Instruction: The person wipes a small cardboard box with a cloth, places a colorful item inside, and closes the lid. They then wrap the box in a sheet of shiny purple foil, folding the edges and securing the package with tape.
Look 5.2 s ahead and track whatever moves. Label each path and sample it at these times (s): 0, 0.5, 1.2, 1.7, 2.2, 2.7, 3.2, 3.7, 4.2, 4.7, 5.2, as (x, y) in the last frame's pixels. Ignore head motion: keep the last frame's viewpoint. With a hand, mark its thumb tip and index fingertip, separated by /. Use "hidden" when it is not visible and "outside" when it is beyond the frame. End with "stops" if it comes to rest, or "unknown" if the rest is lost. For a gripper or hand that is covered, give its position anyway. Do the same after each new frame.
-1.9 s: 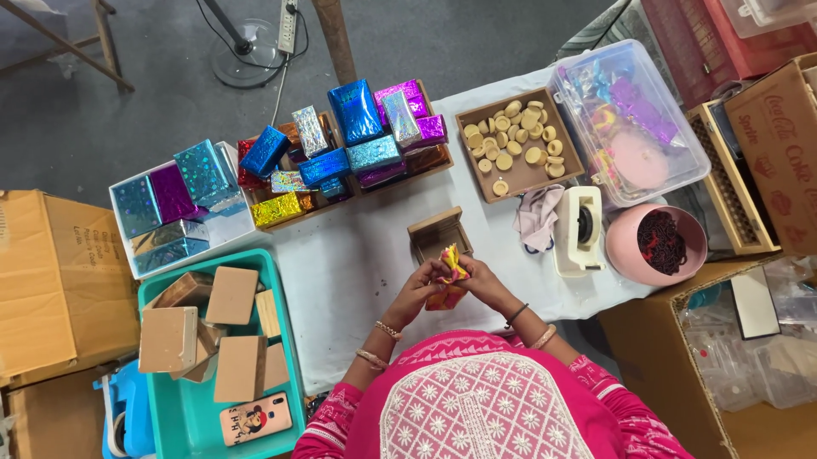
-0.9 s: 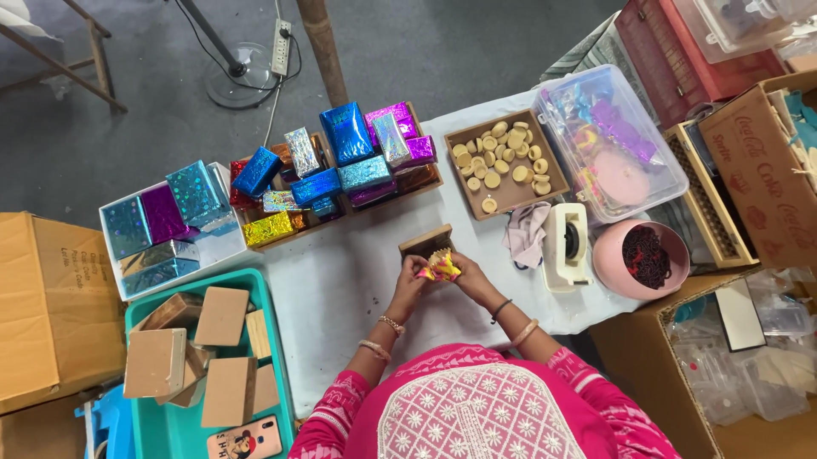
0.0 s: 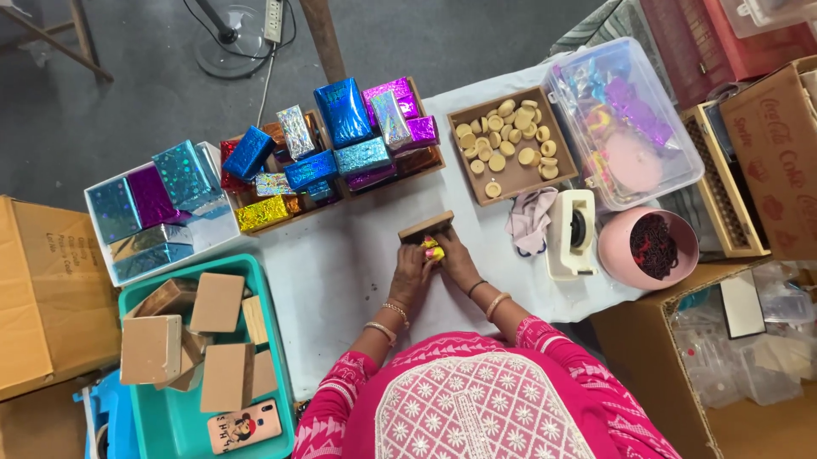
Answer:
left hand: (433, 261)/(424, 247) (435, 271)/(443, 257) (433, 280)/(441, 268) (434, 270)/(439, 258) (426, 266)/(431, 255) (434, 269)/(430, 252) (430, 275)/(428, 250) (425, 251)/(423, 219) (421, 242)/(422, 227) (443, 258)/(426, 236) (435, 262)/(430, 244)
right hand: (434, 252)/(431, 235) (440, 244)/(434, 230) (441, 241)/(448, 237) (448, 245)/(446, 239) (443, 255)/(440, 241) (440, 246)/(435, 242) (442, 246)/(433, 237) (445, 246)/(439, 240) (444, 252)/(445, 237) (442, 252)/(456, 226) (438, 247)/(456, 232)

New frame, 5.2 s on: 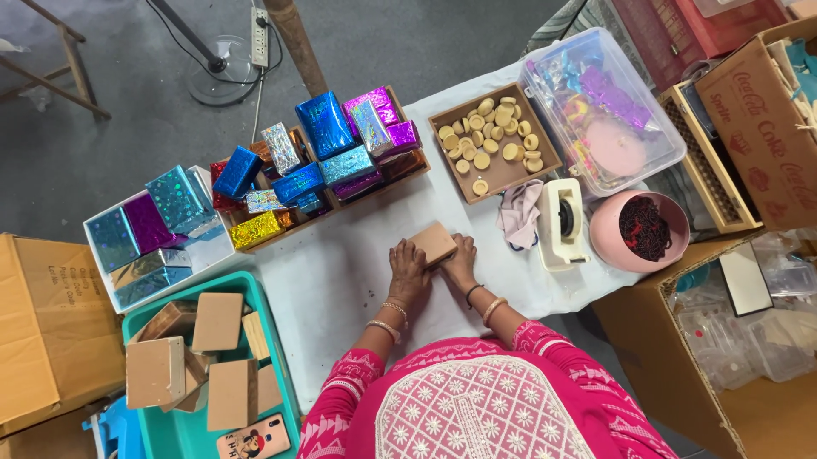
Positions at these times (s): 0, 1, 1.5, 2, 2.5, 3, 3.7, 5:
small brown cardboard box with hinged lid: (430, 245) (431, 247) (434, 248) (439, 254) (442, 259) (448, 249) (444, 240) (444, 240)
clear plastic container lid: (605, 110) (605, 110) (605, 110) (605, 110) (605, 110) (605, 110) (629, 100) (624, 99)
left hand: (429, 270)/(423, 253) (423, 272)/(426, 239) (428, 275)/(432, 242) (433, 280)/(434, 245) (427, 286)/(433, 248) (439, 277)/(431, 242) (564, 161)/(568, 150) (602, 130)/(610, 118)
right hand: (433, 255)/(449, 238) (460, 250)/(459, 241) (449, 256)/(456, 245) (462, 277)/(470, 264) (477, 296)/(477, 284) (610, 213)/(624, 191) (658, 175)/(669, 159) (677, 145)/(690, 141)

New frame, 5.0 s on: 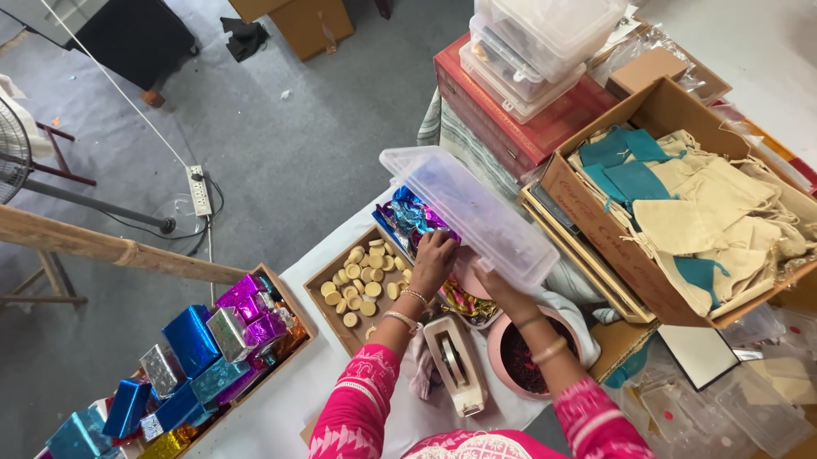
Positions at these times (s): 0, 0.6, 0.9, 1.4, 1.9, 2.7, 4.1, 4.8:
clear plastic container lid: (472, 214) (495, 185) (487, 198) (478, 215) (471, 216) (473, 209) (478, 213) (476, 206)
purple foil sheet with silver back: (460, 210) (446, 206) (448, 210) (454, 216) (413, 206) (426, 211) (437, 230) (455, 233)
bunch of blue and teal foil sheets: (415, 214) (433, 219) (431, 221) (418, 220) (414, 221) (425, 232) (403, 213) (409, 210)
left hand: (455, 255)/(456, 245) (453, 249)/(424, 209) (448, 246)/(426, 222) (455, 252)/(427, 214) (446, 247)/(442, 235) (434, 261)/(434, 238) (457, 256)/(447, 251) (442, 259)/(442, 244)
right hand: (519, 267)/(532, 259) (484, 217)/(490, 210) (484, 221)/(488, 207) (473, 236)/(475, 224) (448, 254)/(435, 248) (457, 232)/(446, 216) (455, 238)/(455, 227) (472, 238)/(479, 216)

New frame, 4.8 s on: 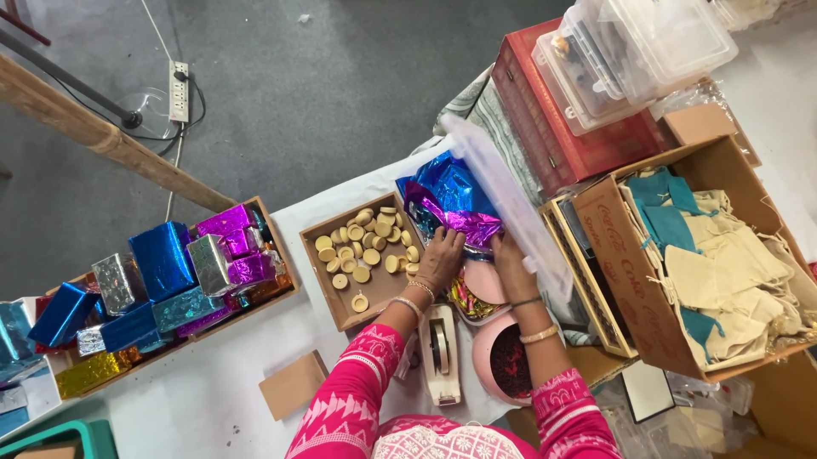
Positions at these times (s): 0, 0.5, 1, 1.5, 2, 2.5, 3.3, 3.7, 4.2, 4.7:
clear plastic container lid: (509, 207) (508, 211) (518, 201) (523, 204) (483, 239) stops
purple foil sheet with silver back: (467, 226) (475, 233) (489, 237) (506, 258) (575, 381) (537, 370) (399, 370) (376, 381) (363, 392) (347, 400)
bunch of blue and teal foil sheets: (447, 191) (446, 194) (453, 191) (456, 194) (466, 202) stops
left hand: (455, 249)/(460, 234) (460, 247)/(453, 224) (452, 250)/(452, 223) (454, 249)/(462, 226) (463, 254)/(466, 240) (445, 303)/(450, 275) (361, 368)/(366, 357) (308, 409)/(311, 397) outside outside
right hand: (495, 237)/(510, 217) (507, 253)/(507, 242) (528, 257)/(525, 255) (560, 292)/(556, 289) (674, 368)/(644, 360) (561, 321)/(553, 316) (392, 344)/(394, 330) (352, 350)/(356, 341) (336, 365)/(339, 357) (316, 373)/(316, 364)

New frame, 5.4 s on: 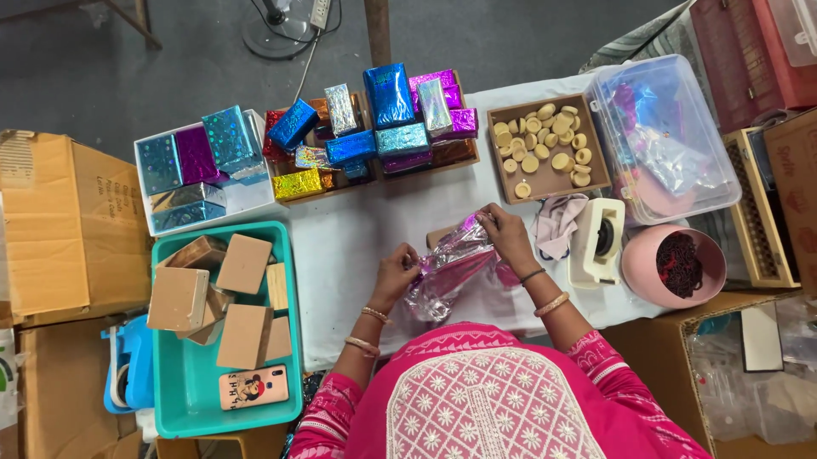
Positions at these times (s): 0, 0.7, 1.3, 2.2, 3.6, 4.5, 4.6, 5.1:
purple foil sheet with silver back: (453, 268) (452, 264) (445, 260) (430, 260) (429, 250) (415, 263) (416, 263) (418, 256)
left hand: (418, 266)/(414, 262) (412, 265)/(409, 256) (396, 259)/(395, 251) (427, 261)/(433, 251) (427, 253)/(401, 228) (417, 258)/(404, 244) (418, 260)/(401, 245) (416, 262)/(399, 235)
right hand: (478, 216)/(482, 214) (478, 205)/(479, 201) (488, 215)/(490, 214) (468, 206)/(470, 202) (479, 217)/(483, 226) (469, 280)/(474, 272) (471, 279)/(474, 273) (486, 257)/(491, 248)

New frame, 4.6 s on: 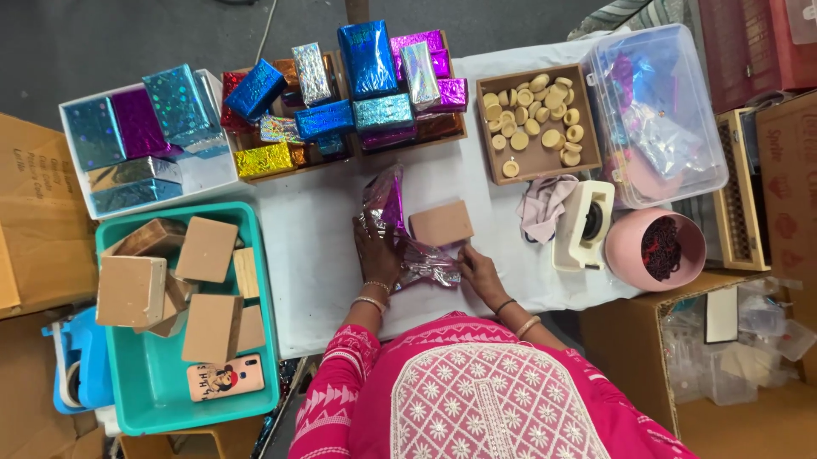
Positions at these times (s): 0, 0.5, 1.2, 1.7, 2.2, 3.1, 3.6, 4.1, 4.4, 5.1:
small brown cardboard box with hinged lid: (440, 223) (440, 223) (448, 238) (484, 243) (434, 203) (418, 225) (416, 231) (417, 227) stops
purple foil sheet with silver back: (402, 242) (405, 235) (394, 228) (405, 224) (407, 230) (415, 244) (414, 224) (414, 223) (417, 230) (415, 235)
left hand: (404, 239)/(388, 221) (403, 241)/(387, 211) (417, 246)/(412, 230) (426, 235)/(408, 198) (420, 245)/(389, 205) (397, 256)/(374, 223) (395, 257)/(374, 225) (391, 260)/(371, 226) (381, 258)/(370, 232) (413, 254)/(411, 207)
right hand: (459, 264)/(462, 257) (477, 242)/(483, 234) (459, 259)/(461, 219) (492, 263)/(485, 230) (436, 210)/(442, 201) (432, 241)/(428, 229) (433, 248)/(426, 236) (439, 250)/(433, 216) (445, 251)/(451, 216) (467, 249)/(463, 233)

